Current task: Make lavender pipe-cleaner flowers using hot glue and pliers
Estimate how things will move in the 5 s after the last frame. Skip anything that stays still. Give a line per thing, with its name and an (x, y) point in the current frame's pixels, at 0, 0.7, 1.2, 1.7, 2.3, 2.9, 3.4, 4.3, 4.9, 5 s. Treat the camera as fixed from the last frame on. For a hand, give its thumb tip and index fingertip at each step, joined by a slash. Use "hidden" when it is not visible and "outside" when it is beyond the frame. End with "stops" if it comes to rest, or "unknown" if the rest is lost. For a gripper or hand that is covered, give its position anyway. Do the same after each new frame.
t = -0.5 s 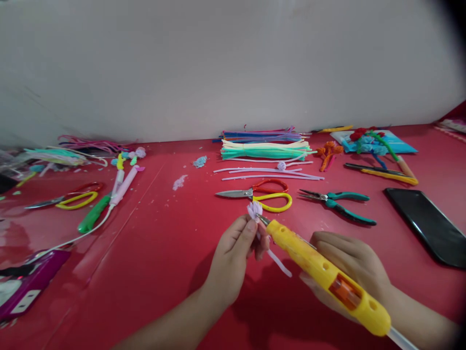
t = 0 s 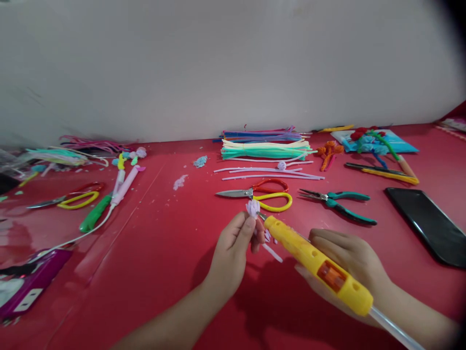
yellow hot glue gun: (319, 264) (302, 237) (306, 237) stops
lavender pipe-cleaner flower with stem: (253, 209) (249, 205) (258, 212) (259, 212) (276, 231) (279, 234) (279, 231) (279, 232) (268, 237) (267, 237)
small lavender pipe-cleaner petal: (267, 235) (267, 235) (267, 235) (275, 235) (286, 235) (288, 235) (288, 234) hidden hidden hidden
left hand: (253, 219)/(260, 236) (250, 214)/(256, 226) (258, 219)/(264, 235) (258, 220)/(265, 236) (274, 236)/(277, 255) (278, 237)/(278, 258) (277, 238)/(279, 257) (276, 241)/(282, 257) (257, 243)/(276, 235) (256, 242)/(275, 233)
right hand: (301, 263)/(321, 274) (317, 238)/(305, 226) (279, 241)/(280, 246) (274, 245)/(271, 250) (298, 237)/(287, 235) (296, 236)/(286, 235) (295, 239)/(291, 234) (304, 234)/(300, 232) (293, 234)/(290, 237) (289, 235)/(286, 240)

